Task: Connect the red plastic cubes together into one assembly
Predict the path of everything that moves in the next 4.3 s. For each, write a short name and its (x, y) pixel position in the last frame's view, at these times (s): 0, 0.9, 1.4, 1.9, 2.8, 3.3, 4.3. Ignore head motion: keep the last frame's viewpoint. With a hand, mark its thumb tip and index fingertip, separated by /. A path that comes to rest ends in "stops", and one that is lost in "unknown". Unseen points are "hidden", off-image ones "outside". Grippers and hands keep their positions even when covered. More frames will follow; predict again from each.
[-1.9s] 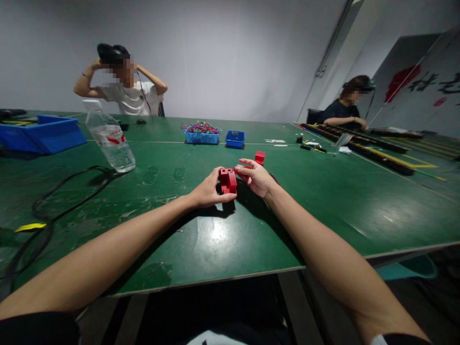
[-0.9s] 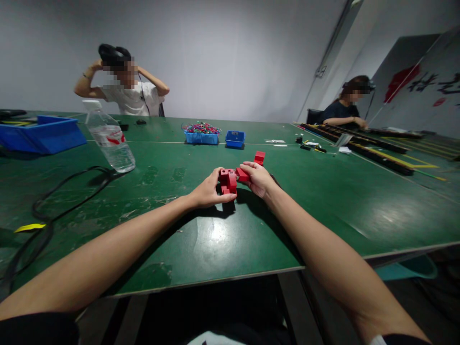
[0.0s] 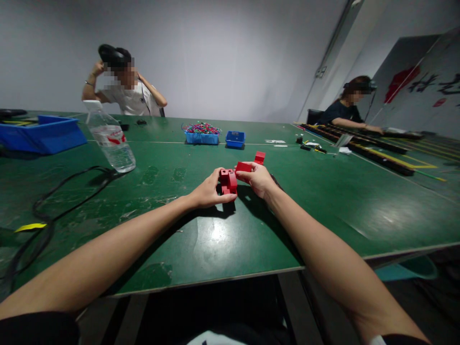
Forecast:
right hand: (235, 174)/(241, 165) (238, 163)/(240, 164) (235, 170)/(240, 163) (239, 165)/(244, 160) (237, 168)/(243, 161) (238, 169)/(243, 159) (250, 157)/(247, 162)

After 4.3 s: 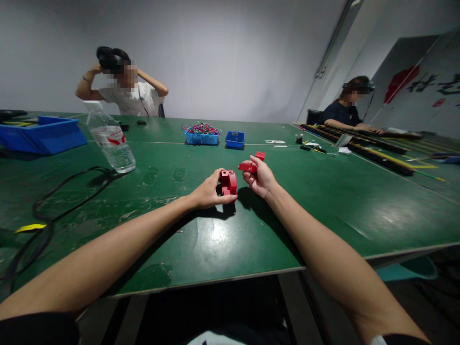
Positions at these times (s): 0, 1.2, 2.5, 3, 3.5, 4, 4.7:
red plastic block piece: (247, 167) (245, 169) (243, 171) (250, 163) (247, 164) (246, 165) (239, 176)
right hand: (250, 157)/(247, 162) (236, 167)/(240, 164) (238, 171)/(244, 162) (237, 163)/(248, 159) (233, 165)/(247, 170) (237, 166)/(241, 166) (229, 174)/(234, 171)

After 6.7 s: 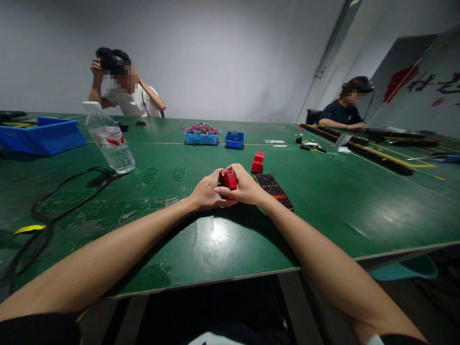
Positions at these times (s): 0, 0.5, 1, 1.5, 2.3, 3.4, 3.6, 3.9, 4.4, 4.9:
right hand: (216, 191)/(224, 176) (224, 196)/(225, 178) (224, 194)/(228, 178) (225, 194)/(229, 177) (225, 194)/(228, 177) (223, 185)/(224, 177) (223, 185)/(224, 176) (224, 183)/(224, 176) (223, 187)/(222, 178) (223, 187)/(222, 178)

